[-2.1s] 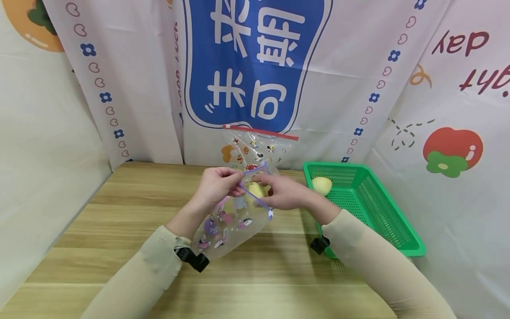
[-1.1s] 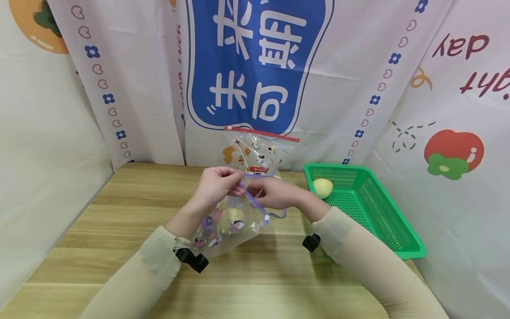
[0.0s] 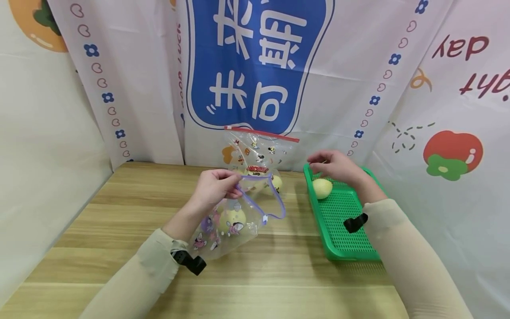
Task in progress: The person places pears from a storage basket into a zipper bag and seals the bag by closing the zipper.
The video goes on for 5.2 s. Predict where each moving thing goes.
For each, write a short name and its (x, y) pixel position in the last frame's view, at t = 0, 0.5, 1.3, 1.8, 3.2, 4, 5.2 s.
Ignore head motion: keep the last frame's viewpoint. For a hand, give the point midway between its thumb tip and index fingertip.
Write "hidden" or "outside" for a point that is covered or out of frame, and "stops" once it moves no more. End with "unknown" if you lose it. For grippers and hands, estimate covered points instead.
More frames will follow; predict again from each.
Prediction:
yellow pear: (322, 188) (322, 188) (322, 188) (325, 194) (337, 189) (330, 162) (270, 189)
right hand: (301, 165) (317, 171) (314, 181) (318, 187) (328, 184) (322, 157) (263, 186)

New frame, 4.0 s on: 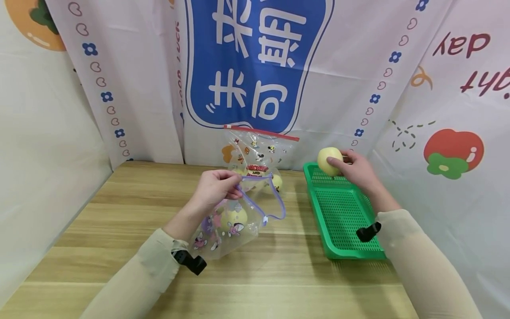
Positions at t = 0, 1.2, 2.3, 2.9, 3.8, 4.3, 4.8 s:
clear zipper bag with purple seal: (233, 219) (232, 218) (231, 219) (232, 218) (231, 219) (241, 212) (256, 218)
yellow pear: (330, 161) (270, 188) (232, 220) (232, 220) (232, 216) hidden hidden
right hand: (322, 156) (263, 186) (246, 197) (257, 203) (258, 221) (270, 198) (276, 175)

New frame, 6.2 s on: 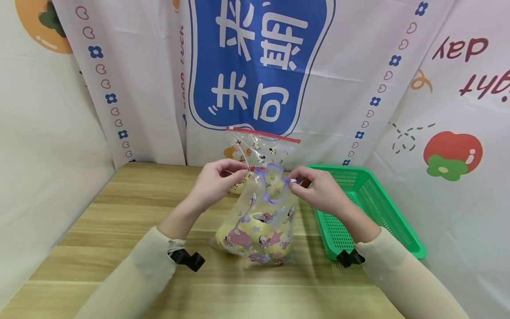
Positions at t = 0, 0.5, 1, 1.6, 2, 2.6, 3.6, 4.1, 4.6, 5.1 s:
clear zipper bag with purple seal: (259, 220) (260, 219) (260, 202) (256, 199) stops
left hand: (241, 171) (246, 176) (219, 167) (204, 165) (203, 166) (252, 165) (304, 176) (302, 178) (285, 173) (263, 169)
right hand: (282, 185) (284, 187) (298, 180) stops

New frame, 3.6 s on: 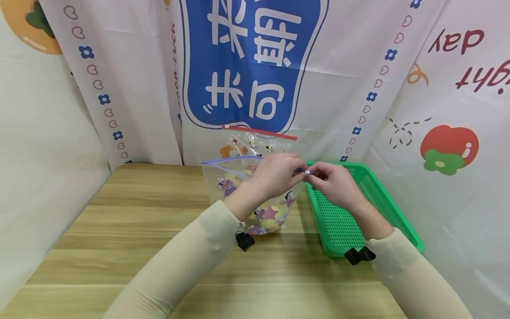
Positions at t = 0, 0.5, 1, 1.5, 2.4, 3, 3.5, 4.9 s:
left hand: (300, 174) (297, 176) (281, 172) (259, 168) (227, 164) (206, 163) (197, 166) (203, 169)

